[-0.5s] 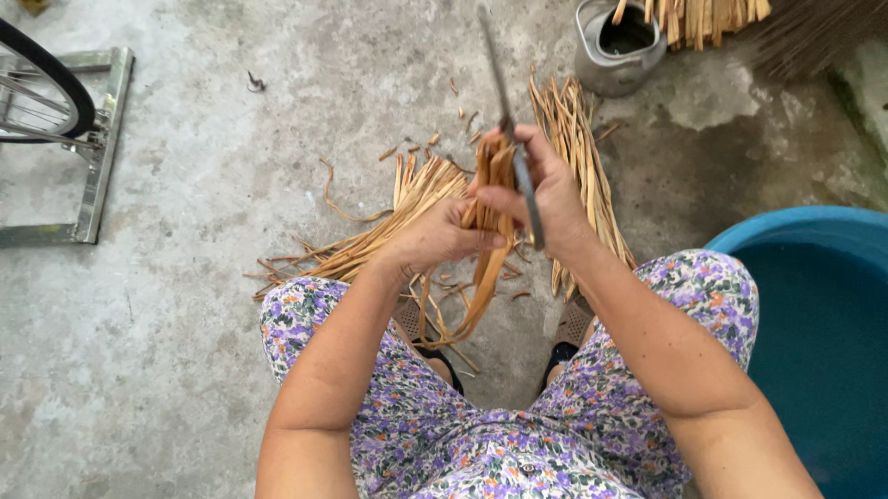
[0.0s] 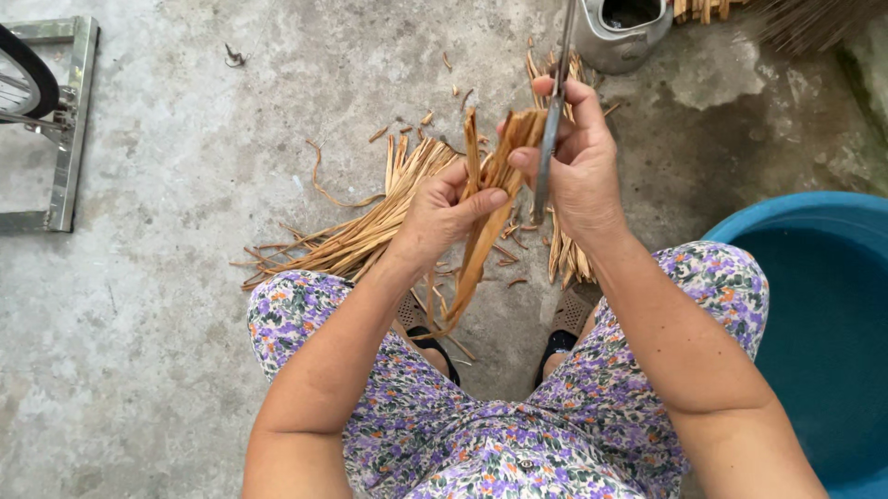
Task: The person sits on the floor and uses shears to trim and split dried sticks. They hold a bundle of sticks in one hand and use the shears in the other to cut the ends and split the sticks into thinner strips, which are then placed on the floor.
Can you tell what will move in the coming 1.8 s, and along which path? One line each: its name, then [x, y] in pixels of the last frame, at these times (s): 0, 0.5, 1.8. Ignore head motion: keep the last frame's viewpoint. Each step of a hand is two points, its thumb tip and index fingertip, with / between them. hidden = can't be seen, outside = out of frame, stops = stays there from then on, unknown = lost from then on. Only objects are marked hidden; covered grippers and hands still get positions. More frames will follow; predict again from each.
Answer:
metal shears: [558, 94] [550, 109] [550, 129]
bundle of dried strips: [497, 180] [473, 174] [463, 188]
left hand: [503, 193]/[505, 172] [486, 187]/[492, 179] [489, 194]/[494, 187]
right hand: [509, 155]/[538, 90] [515, 164]/[535, 100] [508, 177]/[533, 123]

